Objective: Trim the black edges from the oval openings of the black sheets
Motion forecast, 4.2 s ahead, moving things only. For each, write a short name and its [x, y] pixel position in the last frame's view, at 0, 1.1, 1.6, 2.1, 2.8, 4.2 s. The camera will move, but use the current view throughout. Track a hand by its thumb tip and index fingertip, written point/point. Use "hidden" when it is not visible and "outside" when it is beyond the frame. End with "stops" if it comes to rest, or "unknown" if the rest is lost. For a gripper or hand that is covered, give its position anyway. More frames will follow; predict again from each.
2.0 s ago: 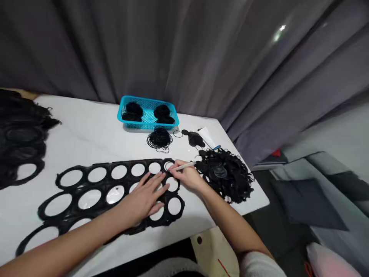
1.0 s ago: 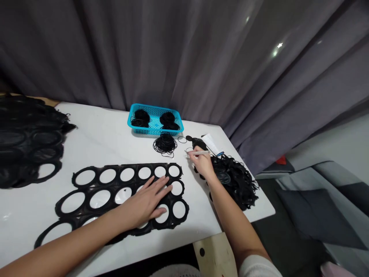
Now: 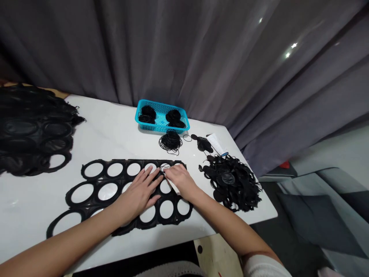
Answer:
white trimming tool: [172, 185] [165, 167] [158, 185] [165, 153] [145, 176] [126, 191]
bunch of thin black rubber rings: [165, 168] [149, 172] [150, 173] [153, 158] [132, 173] [112, 174]
left hand: [159, 194]/[164, 177] [144, 198]/[149, 180] [144, 198]/[149, 181] [136, 197]/[138, 178] [128, 201]/[132, 183] [114, 203]/[115, 184]
right hand: [167, 178]/[164, 177] [150, 175]/[154, 177] [148, 181]/[146, 183] [155, 156]/[160, 160] [132, 181]/[132, 183] [115, 184]/[113, 185]

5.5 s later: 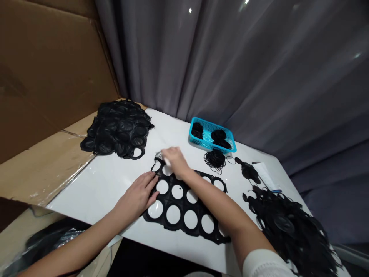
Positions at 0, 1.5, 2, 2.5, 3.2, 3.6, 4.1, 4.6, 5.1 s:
white trimming tool: [166, 160] [243, 208] [261, 185] [231, 200] [228, 206] [219, 220] [228, 180] [211, 196] [221, 174]
bunch of thin black rubber rings: [160, 157] [226, 197] [253, 180] [215, 196] [210, 196] [210, 197] [213, 180] [195, 193] [213, 170]
left hand: [158, 191]/[159, 178] [211, 221]/[221, 207] [211, 220]/[220, 207] [200, 221]/[209, 206] [199, 220]/[209, 206] [198, 220]/[209, 207] [193, 218]/[200, 200] [185, 217]/[193, 204] [184, 218]/[192, 204]
right hand: [164, 157]/[162, 159] [227, 205]/[227, 206] [258, 183]/[254, 185] [215, 201]/[217, 204] [212, 203]/[214, 207] [209, 210]/[205, 206] [216, 183]/[219, 187] [197, 198]/[199, 200] [218, 174]/[214, 175]

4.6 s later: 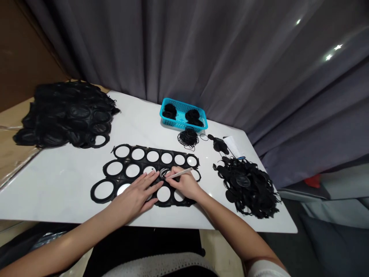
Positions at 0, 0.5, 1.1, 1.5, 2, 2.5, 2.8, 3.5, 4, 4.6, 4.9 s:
white trimming tool: [180, 173] [190, 153] [181, 152] [164, 172] [159, 191] [179, 138] [147, 167] [147, 176] [167, 132] [128, 168] [128, 173]
bunch of thin black rubber rings: [164, 174] [183, 150] [166, 159] [149, 175] [149, 175] [170, 139] [132, 173] [131, 176] [158, 131] [111, 173] [111, 174]
left hand: [157, 197]/[164, 184] [156, 198]/[164, 184] [147, 198]/[151, 180] [144, 200]/[150, 183] [143, 200]/[150, 184] [142, 202]/[148, 185] [129, 201]/[132, 183] [129, 201]/[133, 183] [128, 201]/[132, 185] [116, 204]/[119, 188] [116, 204]/[120, 187]
right hand: [167, 178]/[169, 180] [187, 153]/[184, 154] [170, 156]/[174, 159] [151, 180]/[155, 181] [149, 188]/[147, 188] [171, 139]/[171, 143] [134, 176]/[139, 177] [135, 181]/[138, 184] [159, 133]/[159, 137] [114, 178]/[121, 177] [115, 180]/[120, 182]

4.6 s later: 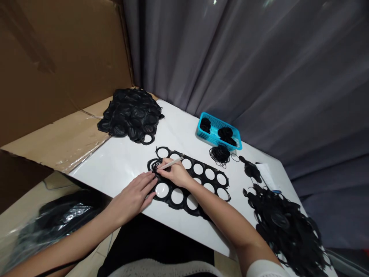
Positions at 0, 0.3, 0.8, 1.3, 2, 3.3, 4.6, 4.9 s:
white trimming tool: [170, 165] [168, 169] [170, 170] [167, 177] [221, 164] [233, 197] [248, 222] [248, 223]
bunch of thin black rubber rings: [156, 165] [155, 166] [155, 166] [155, 166] [199, 165] [219, 191] [243, 208] [244, 208]
left hand: [155, 193]/[158, 180] [154, 193]/[159, 180] [155, 193]/[159, 180] [154, 193]/[159, 181] [159, 185]/[160, 178] [154, 192]/[163, 188] [212, 228]/[222, 215] [213, 226]/[223, 215]
right hand: [157, 170]/[163, 171] [157, 172]/[161, 175] [157, 174]/[162, 175] [155, 177]/[156, 178] [204, 163]/[211, 167] [231, 194]/[231, 190] [230, 214]/[234, 221] [230, 214]/[233, 220]

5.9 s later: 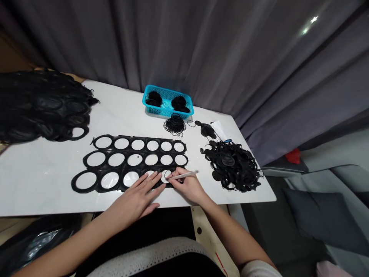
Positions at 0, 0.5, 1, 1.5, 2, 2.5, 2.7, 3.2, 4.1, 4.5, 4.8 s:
white trimming tool: [184, 175] [182, 181] [199, 147] [167, 178] [166, 181] [164, 186] [177, 146] [148, 179] [153, 150] [127, 183] [124, 189]
bunch of thin black rubber rings: [169, 175] [166, 177] [194, 141] [148, 181] [149, 181] [153, 176] [167, 148] [131, 185] [137, 154] [107, 189] [105, 190]
left hand: [158, 202]/[167, 185] [158, 202]/[167, 185] [156, 203]/[166, 188] [140, 207]/[149, 190] [140, 207]/[150, 191] [139, 206]/[149, 191] [138, 209]/[147, 193] [122, 212]/[130, 195] [118, 217]/[126, 198] [103, 218]/[108, 199] [104, 217]/[109, 199]
right hand: [169, 180]/[172, 183] [168, 183]/[171, 188] [191, 145]/[190, 149] [151, 186]/[155, 188] [151, 187]/[154, 190] [159, 176]/[154, 175] [167, 148]/[169, 152] [130, 190]/[135, 191] [140, 153]/[144, 158] [109, 194]/[115, 196] [109, 196]/[113, 201]

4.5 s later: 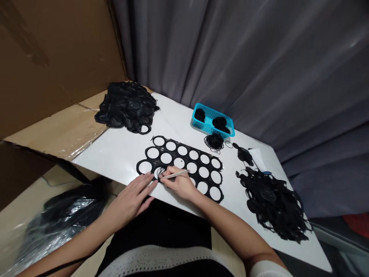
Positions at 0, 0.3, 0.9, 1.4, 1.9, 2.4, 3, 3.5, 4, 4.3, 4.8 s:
white trimming tool: [175, 175] [172, 179] [190, 144] [160, 168] [160, 175] [193, 136] [221, 141] [253, 146] [246, 150] [243, 154] [247, 154]
bunch of thin black rubber rings: [161, 174] [159, 174] [179, 144] [144, 168] [143, 169] [180, 136] [202, 151] [221, 145] [222, 145] [209, 107] [201, 110]
left hand: [151, 196]/[159, 182] [152, 196]/[159, 183] [152, 196]/[157, 184] [140, 194]/[146, 183] [140, 194]/[148, 182] [141, 191]/[145, 182] [199, 157]/[207, 134] [216, 141]/[216, 129] [220, 140]/[222, 134] [210, 109]/[212, 104] [208, 108]/[207, 105]
right hand: [161, 179]/[165, 182] [161, 181]/[164, 186] [178, 144]/[180, 148] [147, 174]/[151, 176] [145, 179]/[149, 182] [179, 139]/[184, 142] [206, 154]/[212, 152] [235, 145]/[236, 152] [233, 148]/[233, 154] [230, 148]/[230, 155] [231, 148]/[233, 154]

